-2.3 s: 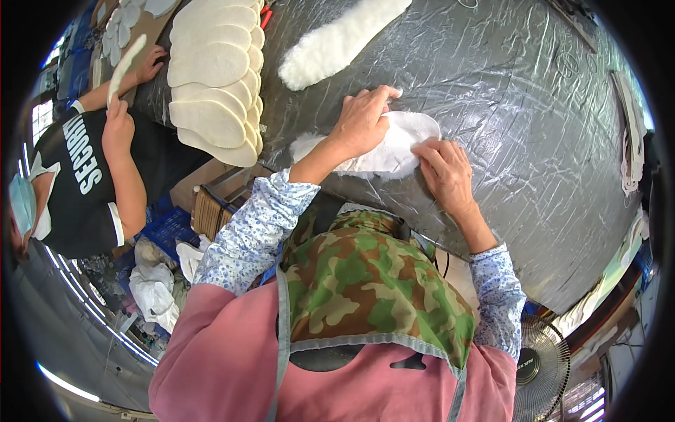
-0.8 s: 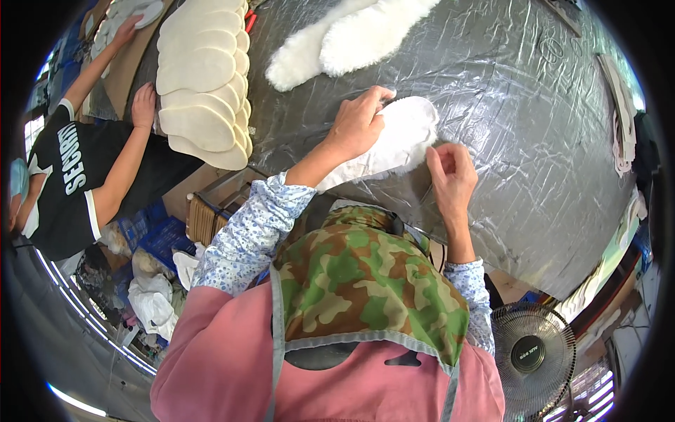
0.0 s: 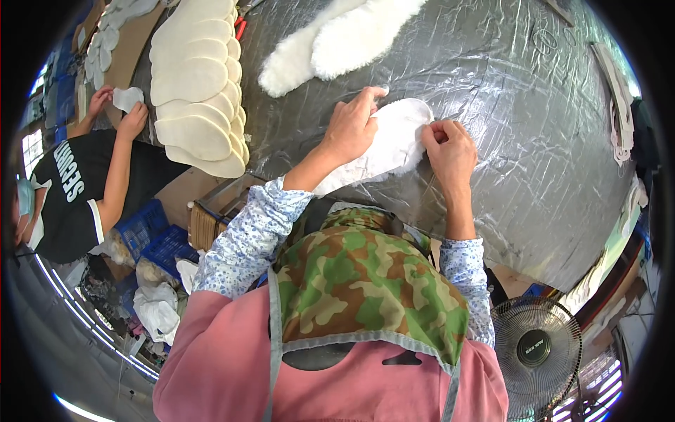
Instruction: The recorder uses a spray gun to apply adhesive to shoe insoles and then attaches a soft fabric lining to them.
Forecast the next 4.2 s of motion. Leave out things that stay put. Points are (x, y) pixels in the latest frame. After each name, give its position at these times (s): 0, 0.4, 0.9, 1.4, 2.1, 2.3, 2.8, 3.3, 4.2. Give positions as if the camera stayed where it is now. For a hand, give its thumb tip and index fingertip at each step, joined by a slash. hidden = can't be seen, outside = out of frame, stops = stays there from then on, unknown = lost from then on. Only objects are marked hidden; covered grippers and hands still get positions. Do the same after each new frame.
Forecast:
white fleece insole lining with smooth backing: (378, 146) (377, 144) (373, 140) (373, 141) (364, 139) stops
left hand: (371, 117)/(380, 91) (369, 115)/(379, 89) (368, 115)/(378, 91) (368, 115)/(377, 91) (361, 118)/(372, 103) (357, 117)/(368, 102) (359, 114)/(368, 100) (351, 112)/(359, 87) (352, 113)/(368, 105)
right hand: (428, 129)/(433, 132) (438, 129)/(441, 128) (446, 126)/(442, 124) (426, 128)/(429, 128) (428, 112)/(432, 112) (424, 115)/(426, 115) (420, 113)/(424, 113) (427, 121)/(428, 121) (404, 143)/(402, 134)

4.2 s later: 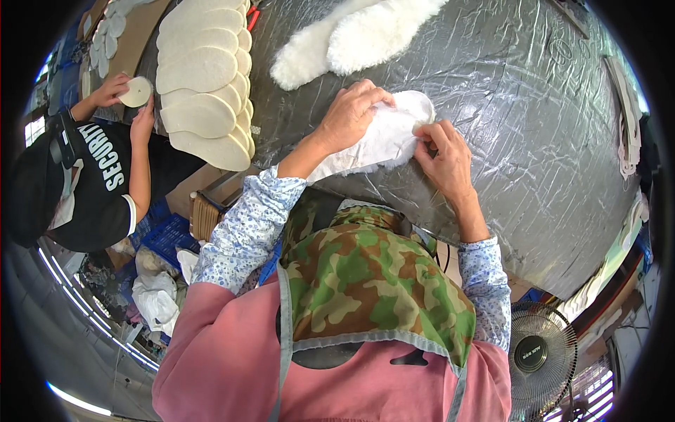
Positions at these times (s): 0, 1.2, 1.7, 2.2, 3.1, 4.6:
right hand: (421, 144)/(421, 135) (417, 153)/(414, 143) (431, 153)/(430, 134) (422, 149)/(420, 139) (414, 157)/(412, 149) (397, 147)/(407, 108)

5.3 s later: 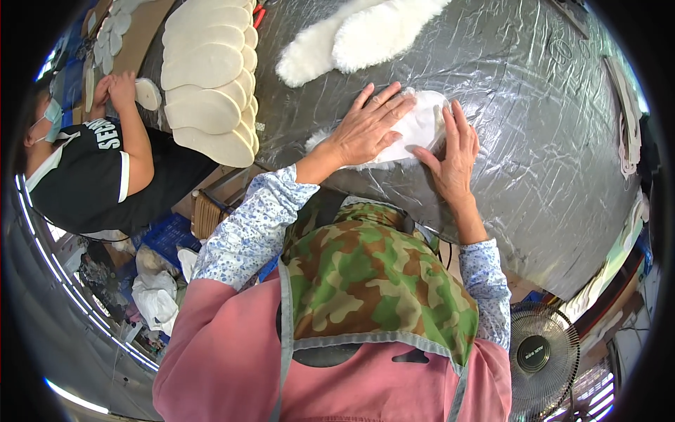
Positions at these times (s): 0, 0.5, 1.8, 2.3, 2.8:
white fleece insole lining with smooth backing: (382, 134) (388, 134) (391, 138) (410, 136) (410, 136)
left hand: (402, 135)/(414, 103) (405, 135)/(417, 106) (302, 140)/(301, 131) (195, 135)/(188, 114) (175, 125)/(178, 119)
right hand: (418, 148)/(447, 111) (448, 166)/(447, 157) (460, 125)/(462, 111) (506, 148)/(514, 134) (267, 154)/(270, 140)

